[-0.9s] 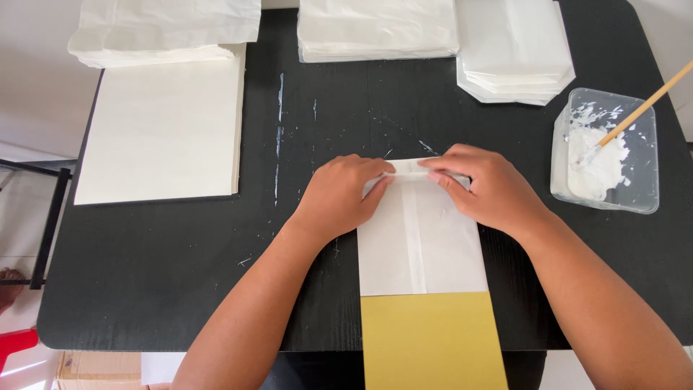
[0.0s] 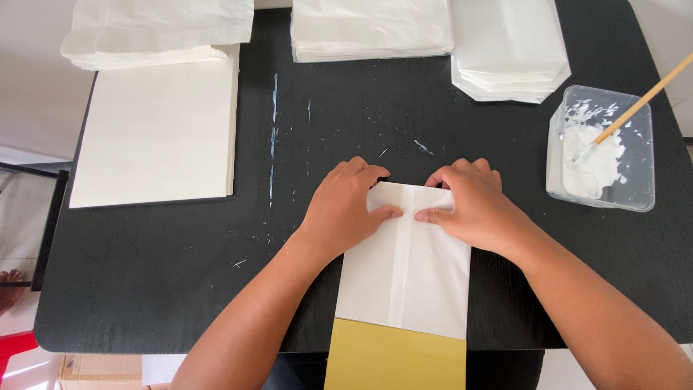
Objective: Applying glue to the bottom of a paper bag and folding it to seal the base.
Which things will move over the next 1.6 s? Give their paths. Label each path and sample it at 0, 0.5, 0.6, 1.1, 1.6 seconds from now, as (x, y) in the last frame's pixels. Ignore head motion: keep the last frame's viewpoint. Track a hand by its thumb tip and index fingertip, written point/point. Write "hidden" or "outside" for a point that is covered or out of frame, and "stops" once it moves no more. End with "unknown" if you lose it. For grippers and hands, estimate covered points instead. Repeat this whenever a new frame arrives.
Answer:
white paper bag: (406, 258) (430, 215) (462, 168) (513, 81) (489, 73)
yellow cardboard insert: (396, 360) (394, 339) (367, 290) (329, 122) (298, 117)
left hand: (394, 209)/(384, 175) (370, 149)/(398, 162) (323, 127)/(378, 137) (304, 137)/(306, 111) (265, 126)/(271, 106)
right hand: (424, 217)/(429, 193) (473, 159)/(473, 155) (539, 124)/(546, 108) (611, 87)/(608, 97) (585, 93)/(605, 93)

